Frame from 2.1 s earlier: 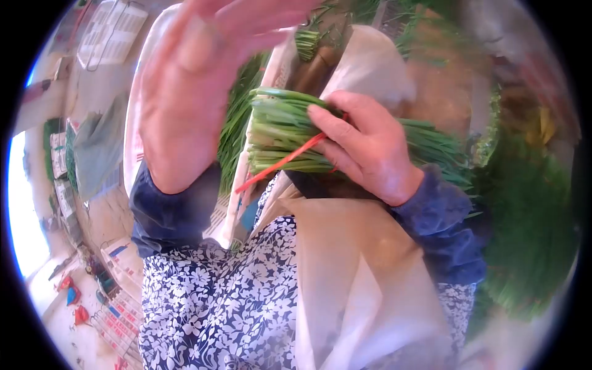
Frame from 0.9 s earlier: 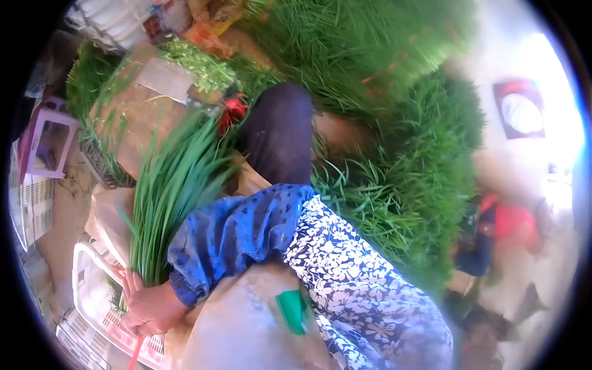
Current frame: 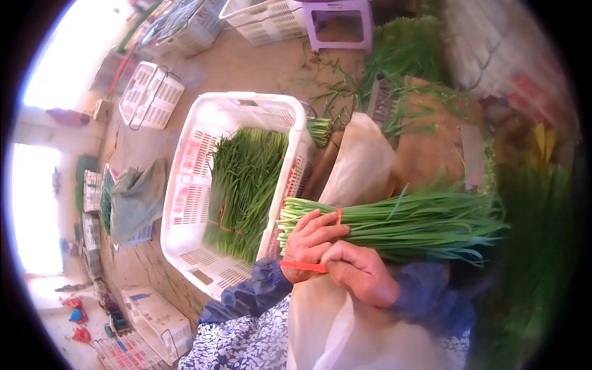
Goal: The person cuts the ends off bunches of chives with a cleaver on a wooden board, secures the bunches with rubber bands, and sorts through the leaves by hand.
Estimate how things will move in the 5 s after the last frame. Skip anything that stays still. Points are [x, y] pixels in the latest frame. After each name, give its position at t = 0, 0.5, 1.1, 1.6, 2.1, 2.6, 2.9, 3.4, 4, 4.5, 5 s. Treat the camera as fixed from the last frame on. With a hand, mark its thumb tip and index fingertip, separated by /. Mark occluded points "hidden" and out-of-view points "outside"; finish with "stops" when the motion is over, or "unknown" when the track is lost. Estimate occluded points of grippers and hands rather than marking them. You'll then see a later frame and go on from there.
bunch of chives tied with a red band: [379, 227] [358, 227] [406, 163] [459, 176] [464, 195] [548, 94] [443, 180] [363, 200] [363, 190] [365, 185] [369, 187]
left hand: [337, 248]/[336, 233] [260, 209]/[256, 185] [360, 234]/[342, 144] [452, 232]/[448, 133] [452, 241]/[461, 159] unknown
right hand: [325, 262]/[316, 263] [392, 227]/[379, 173] [411, 207]/[437, 123] [444, 214]/[472, 138] [470, 220]/[490, 159] [530, 168]/[551, 132] [446, 219]/[452, 146] [441, 222]/[432, 192] [421, 203]/[421, 200] [416, 205]/[434, 190] [442, 185]/[445, 187]

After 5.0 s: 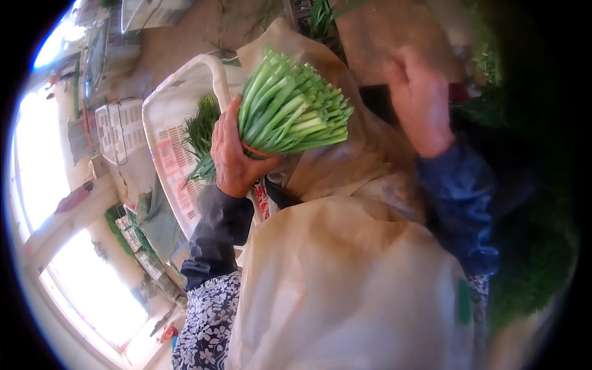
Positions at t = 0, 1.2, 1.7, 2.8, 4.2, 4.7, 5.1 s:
bunch of chives tied with a red band: [278, 116] [263, 124] [273, 131] [267, 135] [262, 127] stops
left hand: [277, 150]/[237, 97] [273, 161]/[223, 109] [272, 160]/[230, 114] [272, 156]/[239, 108] [266, 163]/[228, 117] [267, 163]/[220, 111] [267, 164]/[230, 107]
right hand: [376, 68]/[384, 68] [319, 112]/[317, 98] [330, 51]/[330, 47] [530, 102]/[529, 93] [325, 60]/[329, 72] [282, 75]/[277, 70] [299, 39]/[298, 40]

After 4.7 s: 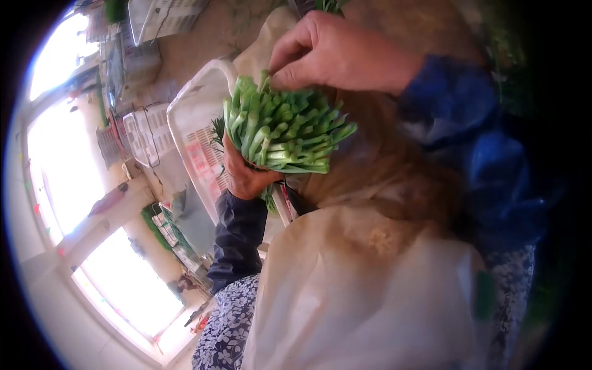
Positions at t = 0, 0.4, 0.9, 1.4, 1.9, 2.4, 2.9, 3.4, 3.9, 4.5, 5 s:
bunch of chives tied with a red band: [278, 131] [278, 129] [276, 135] [274, 139] [268, 141] [272, 143] [264, 142] [286, 7] outside [175, 207] [160, 216]
left hand: [285, 165]/[233, 118] [283, 168]/[240, 114] [282, 166]/[241, 113] [281, 168]/[240, 113] [278, 167]/[240, 116] [277, 168]/[239, 119] [267, 164]/[232, 116] [255, 43]/outside outside [153, 246]/[183, 188] [136, 259]/[176, 194]
right hand: [277, 82]/[274, 75] [291, 39]/[293, 39] [248, 87]/[233, 84] [260, 84]/[234, 88] [263, 98]/[257, 93] [256, 103]/[253, 101] [248, 106]/[248, 103] outside outside [249, 23]/[261, 23] [161, 116]/[160, 117]

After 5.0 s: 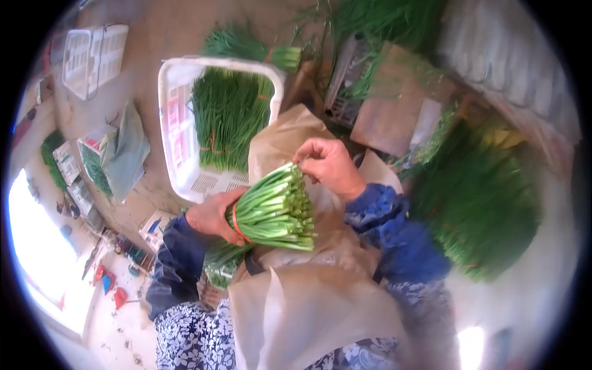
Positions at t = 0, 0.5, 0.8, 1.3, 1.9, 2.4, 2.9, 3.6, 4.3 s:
bunch of chives tied with a red band: [259, 215] [253, 215] [250, 222] [190, 241] [101, 283] hidden hidden hidden hidden
single chive stalk: hidden [356, 158] [381, 151] outside hidden hidden hidden hidden hidden
left hand: [243, 247]/[259, 197] [241, 247]/[259, 194] [239, 259]/[255, 198] [218, 276]/[198, 219] [103, 315]/[124, 199] unknown
right hand: [298, 165]/[295, 164] [401, 137]/[403, 132] [461, 126]/[464, 120] unknown

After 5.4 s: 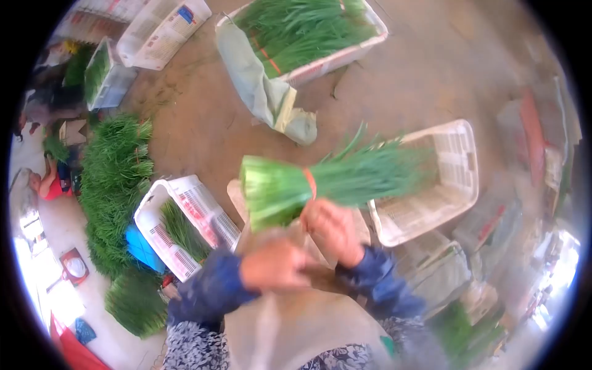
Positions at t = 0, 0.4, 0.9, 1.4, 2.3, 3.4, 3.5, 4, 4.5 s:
bunch of chives tied with a red band: [328, 182] [312, 118] [281, 51] [269, 41] outside [188, 49] [188, 42] [203, 18] [261, 55]
left hand: [308, 253]/[311, 248] [279, 160]/[283, 154] [256, 99]/[256, 95] [242, 89]/[240, 79] outside [137, 56]/[145, 49] [135, 46]/[143, 39] [186, 14]/[195, 13] [239, 43]/[240, 38]
right hand: [313, 213]/[307, 223] [281, 164]/[285, 178] [249, 74]/[253, 87] [225, 62]/[228, 72] [252, 12]/outside [306, 14]/[308, 2] [299, 7]/outside [225, 30]/[227, 3] [296, 27]/[287, 22]

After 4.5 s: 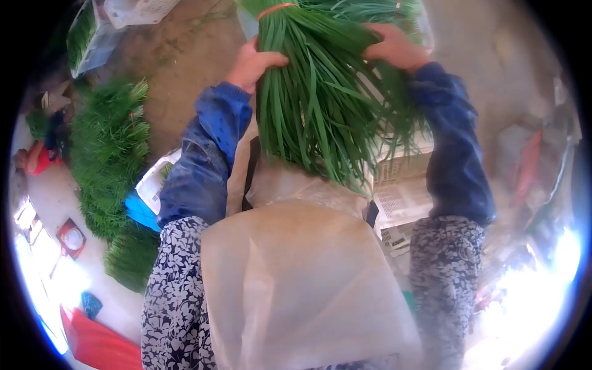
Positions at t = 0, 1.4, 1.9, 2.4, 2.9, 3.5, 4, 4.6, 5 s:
bunch of chives tied with a red band: [310, 79] [310, 74] [303, 77] [298, 66] [310, 64] [310, 73] [296, 50] [282, 52] [287, 60]
left hand: [282, 56]/[281, 39] [277, 22]/[282, 13] [267, 54]/[268, 47] [255, 58]/[249, 33] [300, 22]/[308, 17] [302, 24]/[309, 24] [285, 9]/[283, 0] [229, 26]/[240, 20] [265, 35]/[259, 24]
right hand: [365, 53]/[351, 32] [328, 50]/[323, 4] [324, 109]/[316, 98] [305, 99]/[306, 90] [328, 91]/[327, 84] [365, 23]/[356, 23] [324, 65]/[322, 63] [309, 69]/[313, 57] [307, 68]/[310, 62]

